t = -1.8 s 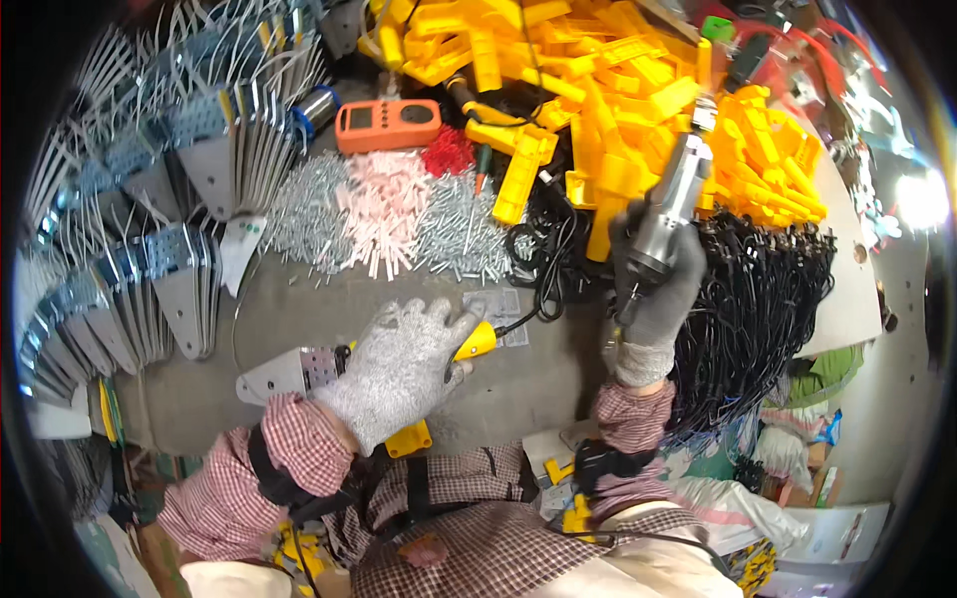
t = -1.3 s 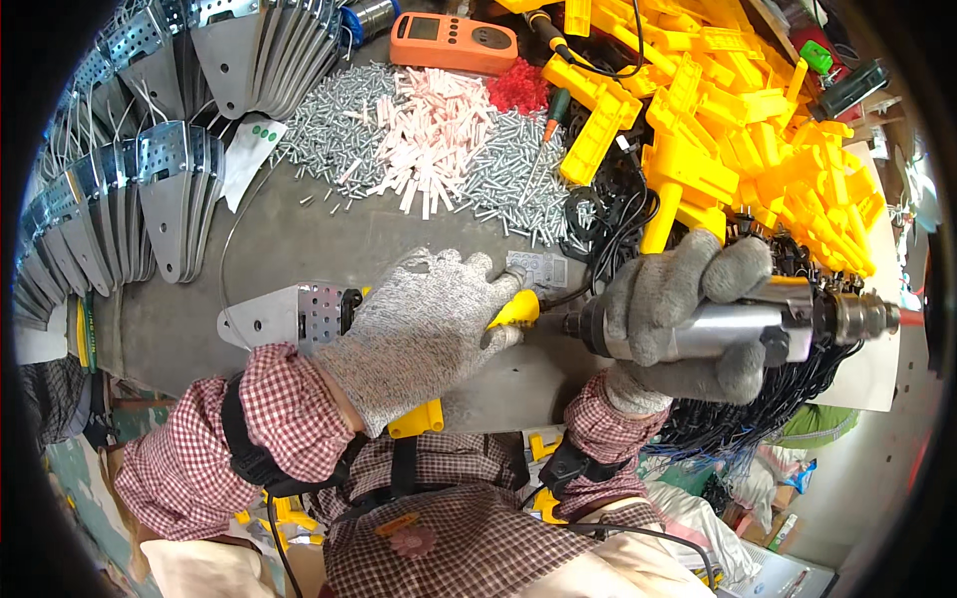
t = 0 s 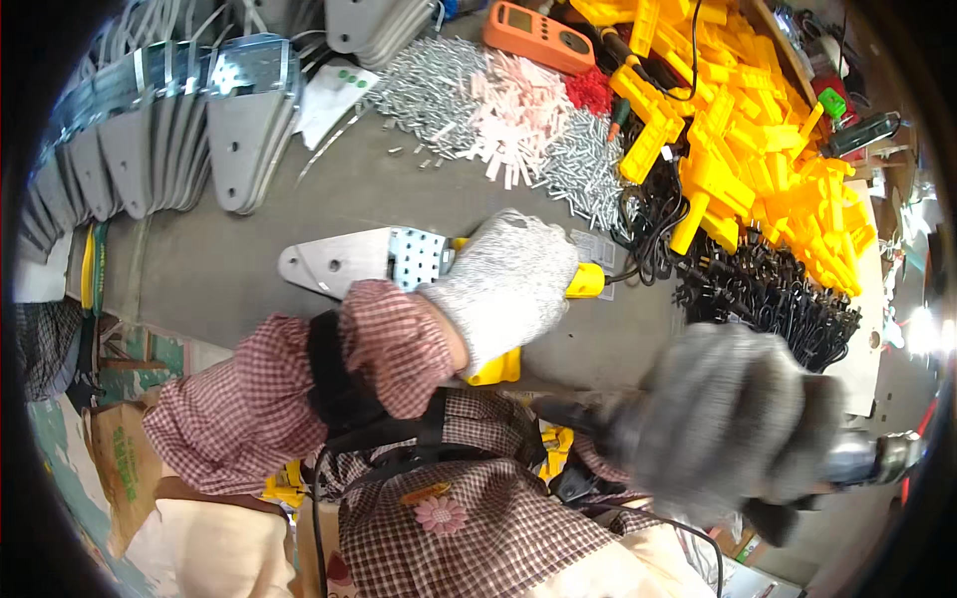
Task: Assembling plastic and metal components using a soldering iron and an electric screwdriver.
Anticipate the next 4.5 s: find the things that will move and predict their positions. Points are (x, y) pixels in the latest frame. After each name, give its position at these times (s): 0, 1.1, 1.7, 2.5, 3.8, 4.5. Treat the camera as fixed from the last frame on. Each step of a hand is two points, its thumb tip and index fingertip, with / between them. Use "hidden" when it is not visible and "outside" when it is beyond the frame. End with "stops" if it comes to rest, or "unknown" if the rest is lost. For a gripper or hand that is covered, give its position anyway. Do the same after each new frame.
silver pneumatic screwdriver: (748, 446) (765, 114) (743, 275) hidden (690, 306) (690, 306)
yellow corded pipe welder with metal plate: (449, 272) (464, 289) (476, 282) (468, 294) (471, 308) (498, 330)
left hand: (549, 306)/(543, 266) (492, 302)/(473, 242) (423, 354)/(448, 279) (478, 148)/(454, 166) (526, 168)/(529, 161) (482, 305)/(484, 290)
right hand: (799, 522)/(788, 491) (679, 219)/(631, 129) (752, 249)/(705, 219) (751, 135)/(755, 104) (515, 356)/(513, 322) (540, 357)/(530, 318)

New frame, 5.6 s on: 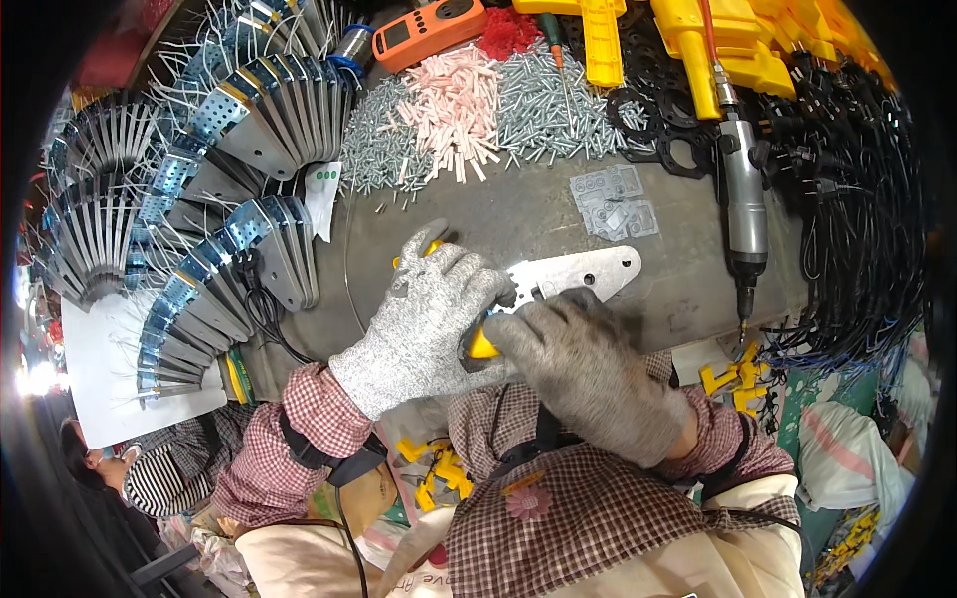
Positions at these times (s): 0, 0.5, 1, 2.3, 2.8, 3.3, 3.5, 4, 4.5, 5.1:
silver pneumatic screwdriver: (743, 202) (739, 165) (642, 213) (606, 177) (600, 177) (568, 167) (580, 170) (606, 179) (574, 156) (627, 157)
yellow corded pipe welder with metal plate: (493, 299) (491, 273) (479, 283) (477, 276) (480, 286) (482, 284) (479, 288) (481, 291) (475, 283) (463, 314)
left hand: (513, 365)/(504, 290) (520, 310)/(486, 268) (506, 311)/(477, 265) (480, 288)/(478, 261) (478, 295)/(474, 259) (483, 301)/(478, 254) (484, 303)/(478, 251) (488, 305)/(479, 255) (503, 295)/(483, 220) (442, 397)/(406, 342)
right hand: (515, 362)/(500, 325) (735, 202)/(776, 126) (685, 166)/(672, 137) (637, 137)/(637, 91) (653, 137)/(628, 90) (643, 140)/(602, 78) (652, 142)/(614, 80) (674, 130)/(637, 87) (625, 112)/(591, 95) (754, 155)/(690, 44)

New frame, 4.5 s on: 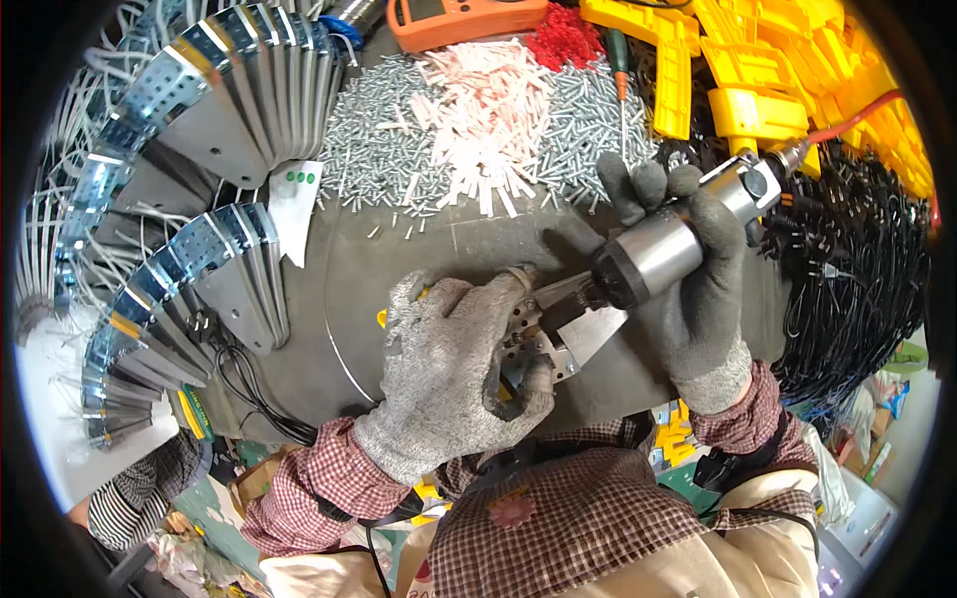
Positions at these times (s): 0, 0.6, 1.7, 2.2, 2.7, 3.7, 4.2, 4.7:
silver pneumatic screwdriver: (665, 247) (734, 279) (646, 265) (641, 261) (670, 304) (659, 304) (804, 331) (804, 331)
yellow corded pipe welder with metal plate: (508, 351) (456, 345) (479, 364) (474, 363) (472, 357) (467, 357) (553, 388) (484, 369)
left hand: (534, 362)/(524, 280) (438, 441)/(399, 388) (433, 434)/(385, 401) (427, 430)/(380, 396) (426, 425)/(384, 399) (422, 427)/(384, 399) (504, 440)/(518, 419) (632, 249)/(594, 272)
right hand: (715, 201)/(676, 162) (824, 301)/(813, 178) (699, 227)/(674, 179) (695, 234)/(664, 188) (724, 281)/(698, 218) (718, 267)/(674, 209) (304, 374)/(285, 357) unknown

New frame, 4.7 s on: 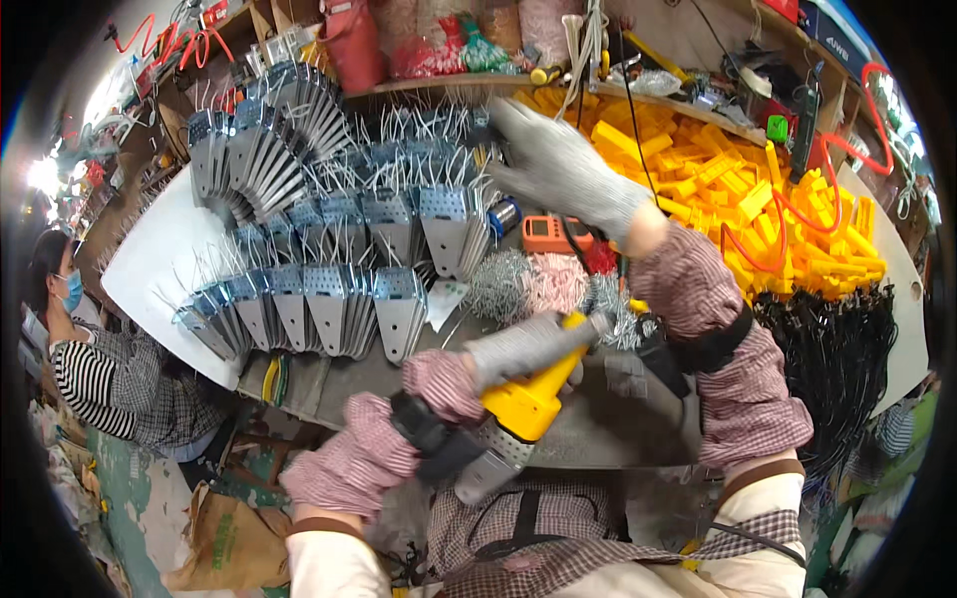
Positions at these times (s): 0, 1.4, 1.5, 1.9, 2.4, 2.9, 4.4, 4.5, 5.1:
white sticker sheet: (444, 300) (463, 310) (464, 311) (471, 293) (473, 309) (454, 283) (473, 307) stops
metal heating plate with perforated guard: (396, 312) (396, 312) (396, 312) (396, 312) (396, 312) (396, 312) (396, 312) (396, 312) (562, 406)
left hand: (601, 339)/(587, 366) (460, 309)/(459, 301) (466, 308)/(468, 301) (471, 310)/(472, 296) (469, 306)/(466, 295) (456, 316)/(446, 285) (223, 394)/(207, 371) (205, 357)/(193, 332) (536, 434)/(540, 384)
right hand: (496, 153)/(494, 129) (484, 287)/(483, 268) (484, 301)/(486, 283) (486, 298)/(490, 286) (485, 306)/(489, 293) (491, 302)/(498, 292) (464, 532)/(444, 511) (469, 528)/(448, 508) (632, 304)/(631, 295)

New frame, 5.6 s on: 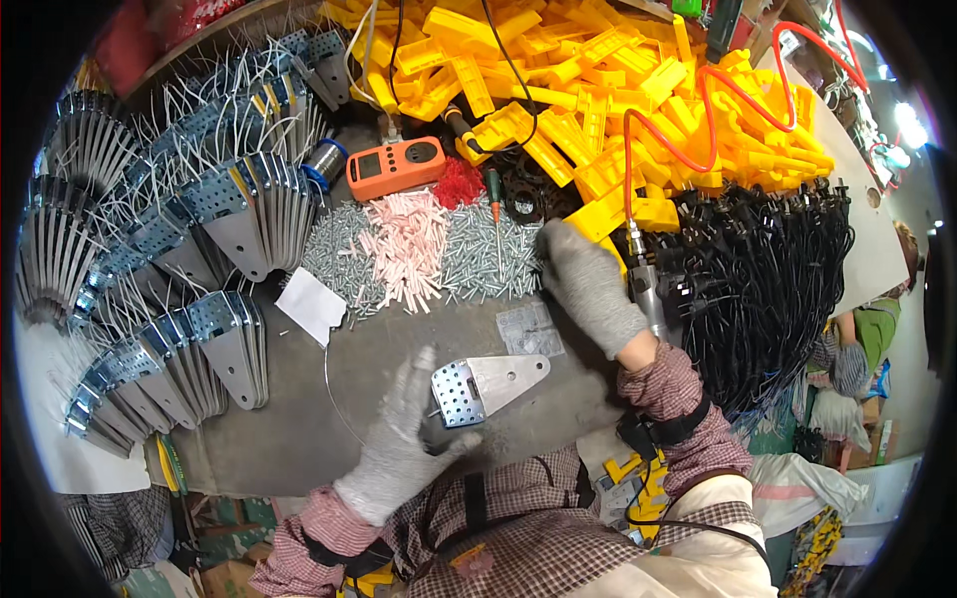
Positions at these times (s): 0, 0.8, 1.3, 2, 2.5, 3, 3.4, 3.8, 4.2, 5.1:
metal heating plate with perforated guard: (486, 386) (486, 386) (490, 375) (492, 385) (488, 388) (488, 388) (488, 389) (470, 399) (468, 402) (494, 387)
black plastic spacer ring: hidden (525, 249) (396, 386) (436, 402) (434, 402) (434, 402) hidden hidden hidden hidden
yellow plastic housing half: (603, 220) (603, 220) (603, 220) (591, 223) (638, 205) (411, 420) (410, 424) (406, 435) (418, 446) (421, 449)
yellow plastic housing half: hidden hidden hidden hidden (544, 169) (561, 233) stops
left hand: (473, 438)/(428, 351) (416, 349)/(403, 282) (385, 383)/(373, 354) (433, 433)/(422, 364) (427, 448)/(374, 349) (429, 437)/(406, 372) (434, 484)/(441, 395) (422, 490)/(452, 407) (443, 500)/(463, 411) (444, 499)/(459, 416)
right hand: (549, 258)/(550, 243) (514, 254)/(520, 235) (421, 406)/(411, 383) (598, 237)/(574, 208) (590, 244)/(595, 213) (524, 321)/(518, 286) (520, 284)/(516, 273) (481, 377)/(476, 363) (461, 399)/(459, 387) (461, 409)/(439, 383)

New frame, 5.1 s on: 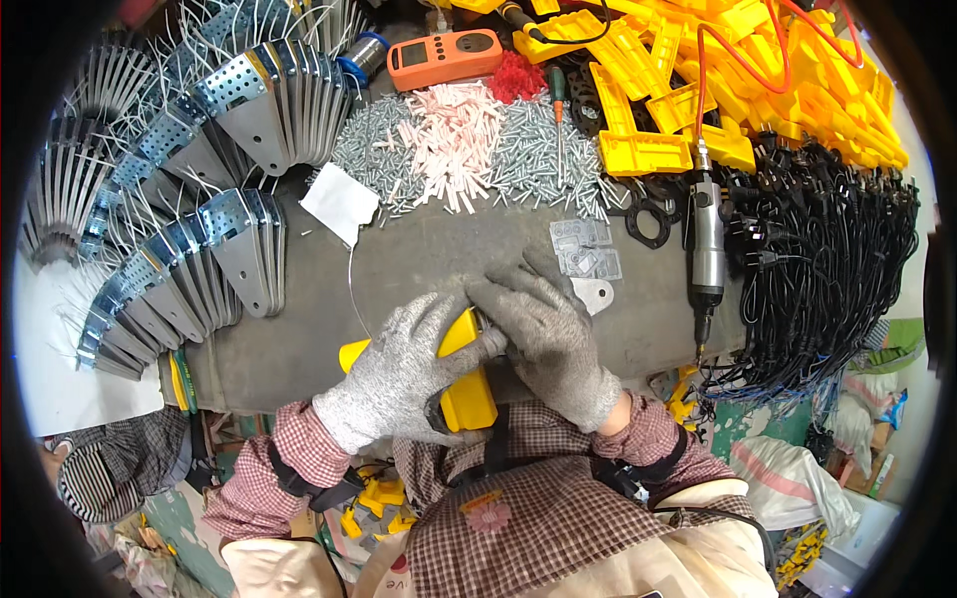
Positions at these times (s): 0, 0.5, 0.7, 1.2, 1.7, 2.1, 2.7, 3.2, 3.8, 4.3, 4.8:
silver pneumatic screwdriver: (706, 247) (706, 247) (706, 247) (706, 247) (706, 247) (714, 218) (637, 256) (635, 256) (646, 274) (649, 279) (711, 181)
metal heating plate with perforated guard: (546, 306) (529, 309) (517, 316) (526, 299) (550, 299) (546, 306) (535, 309) (536, 309) (536, 294) (537, 292) (454, 323)
black plastic spacer ring: hidden hidden hidden hidden hidden (488, 320) (487, 320) (489, 321) hidden hidden (513, 344)
yellow plastic housing half: (452, 369) (461, 364) (455, 368) (459, 374) (472, 369) (466, 370) (469, 370) (469, 371) (479, 373) (484, 372) (555, 372)
left hand: (470, 430)/(500, 335) (477, 426)/(507, 324) (475, 429)/(492, 309) (482, 437)/(489, 308) (483, 428)/(515, 331) (494, 429)/(518, 334) (491, 430)/(511, 338) (496, 433)/(517, 339) (501, 426)/(494, 307) (510, 438)/(498, 315) (440, 310)/(416, 307)
right hand: (503, 328)/(482, 294) (505, 191)/(505, 181) (527, 284)/(523, 269) (517, 351)/(508, 342) (523, 359)/(523, 336) (707, 242)/(742, 203) (677, 226)/(672, 202) (674, 227)/(670, 204) (690, 243)/(678, 211) (686, 235)/(675, 207) (653, 237)/(656, 194)

